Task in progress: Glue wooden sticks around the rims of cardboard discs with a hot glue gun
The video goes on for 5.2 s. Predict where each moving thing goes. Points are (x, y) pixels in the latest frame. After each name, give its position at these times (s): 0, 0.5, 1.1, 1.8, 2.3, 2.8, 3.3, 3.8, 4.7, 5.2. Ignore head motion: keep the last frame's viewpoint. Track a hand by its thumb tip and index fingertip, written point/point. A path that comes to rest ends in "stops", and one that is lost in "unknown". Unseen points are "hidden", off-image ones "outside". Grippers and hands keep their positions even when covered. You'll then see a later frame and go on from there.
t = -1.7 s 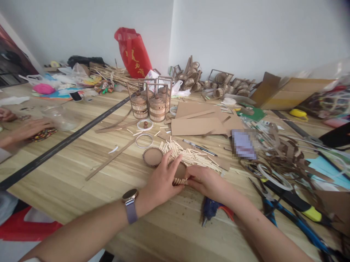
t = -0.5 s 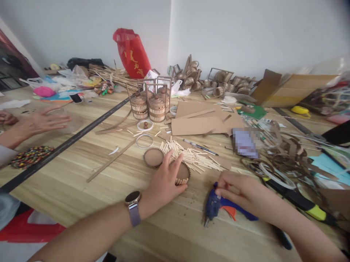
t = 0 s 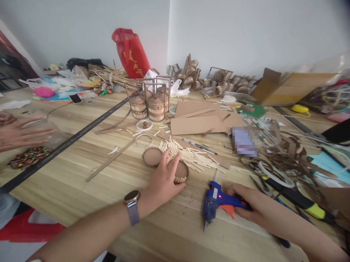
blue hot glue gun: (220, 199) (230, 191) (221, 193) (216, 193) (216, 193) (215, 192) (216, 192) (223, 187) (223, 198) (223, 198)
right hand: (236, 206)/(229, 202) (221, 199)/(217, 195) (211, 196)/(215, 198) (208, 196)/(210, 194) (207, 196)/(210, 195) (207, 196)/(209, 195) (207, 197)/(209, 196) (214, 192)/(216, 197) (219, 166)/(217, 169) (214, 167)/(212, 170)

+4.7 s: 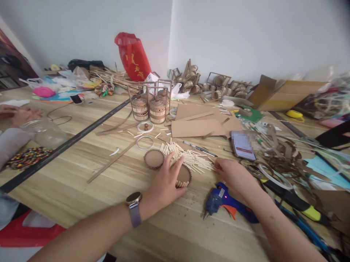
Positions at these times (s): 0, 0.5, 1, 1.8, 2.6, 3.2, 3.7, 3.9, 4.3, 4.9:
blue hot glue gun: (223, 200) (223, 200) (223, 200) (223, 200) (223, 200) (224, 199) (240, 192) (229, 187) (227, 188) (221, 195)
short wooden stick: hidden (216, 167) (191, 183) (189, 183) (188, 183) hidden hidden hidden hidden hidden
right hand: (219, 168)/(216, 171) (214, 169)/(212, 172) (192, 182)/(190, 188) (190, 184)/(188, 188) (190, 184)/(187, 188) (239, 209)/(231, 200) (232, 203)/(223, 189) (222, 197)/(218, 194) (217, 193)/(215, 196) (212, 200)/(212, 197)

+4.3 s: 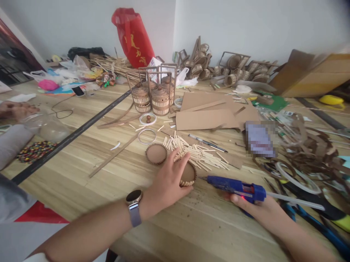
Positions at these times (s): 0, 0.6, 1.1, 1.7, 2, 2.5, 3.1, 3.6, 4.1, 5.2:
blue hot glue gun: (239, 189) (231, 196) (230, 196) stops
right hand: (227, 195)/(224, 196) (220, 202)/(221, 197) (220, 202)/(220, 194) (220, 200)/(219, 195) (219, 200)/(219, 194) (218, 200)/(218, 194) (218, 201)/(217, 192) (217, 200)/(218, 195) (218, 199)/(218, 193) (217, 200)/(219, 197)

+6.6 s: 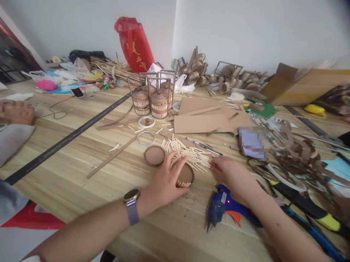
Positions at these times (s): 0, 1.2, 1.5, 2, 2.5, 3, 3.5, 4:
short wooden stick: (211, 164) (192, 185) (191, 184) (190, 184) (190, 184) hidden hidden hidden
right hand: (215, 165)/(214, 172) (194, 185)/(192, 190) (193, 185)/(192, 191) (192, 185)/(193, 191) (193, 185)/(192, 190) (224, 180)/(226, 187) (247, 210)/(246, 214) (234, 212)/(231, 208)

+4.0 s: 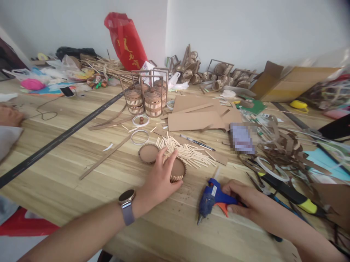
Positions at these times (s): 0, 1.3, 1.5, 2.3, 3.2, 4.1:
blue hot glue gun: (217, 195) (239, 197) (218, 189) (215, 193) (214, 193) (227, 197)
right hand: (225, 204)/(223, 200) (223, 205)/(222, 200) (208, 198)/(212, 197) (205, 196)/(213, 202) (205, 196)/(209, 199) (225, 197)/(231, 210)

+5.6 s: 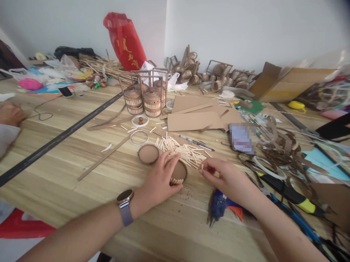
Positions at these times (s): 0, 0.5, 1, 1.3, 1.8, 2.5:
short wooden stick: (202, 167) (189, 181) (185, 181) (184, 181) (184, 182) hidden
right hand: (202, 170)/(203, 177) (191, 181)/(186, 187) (185, 181)/(183, 188) (185, 181)/(182, 187) (186, 179)/(187, 184) (186, 176)/(190, 185)

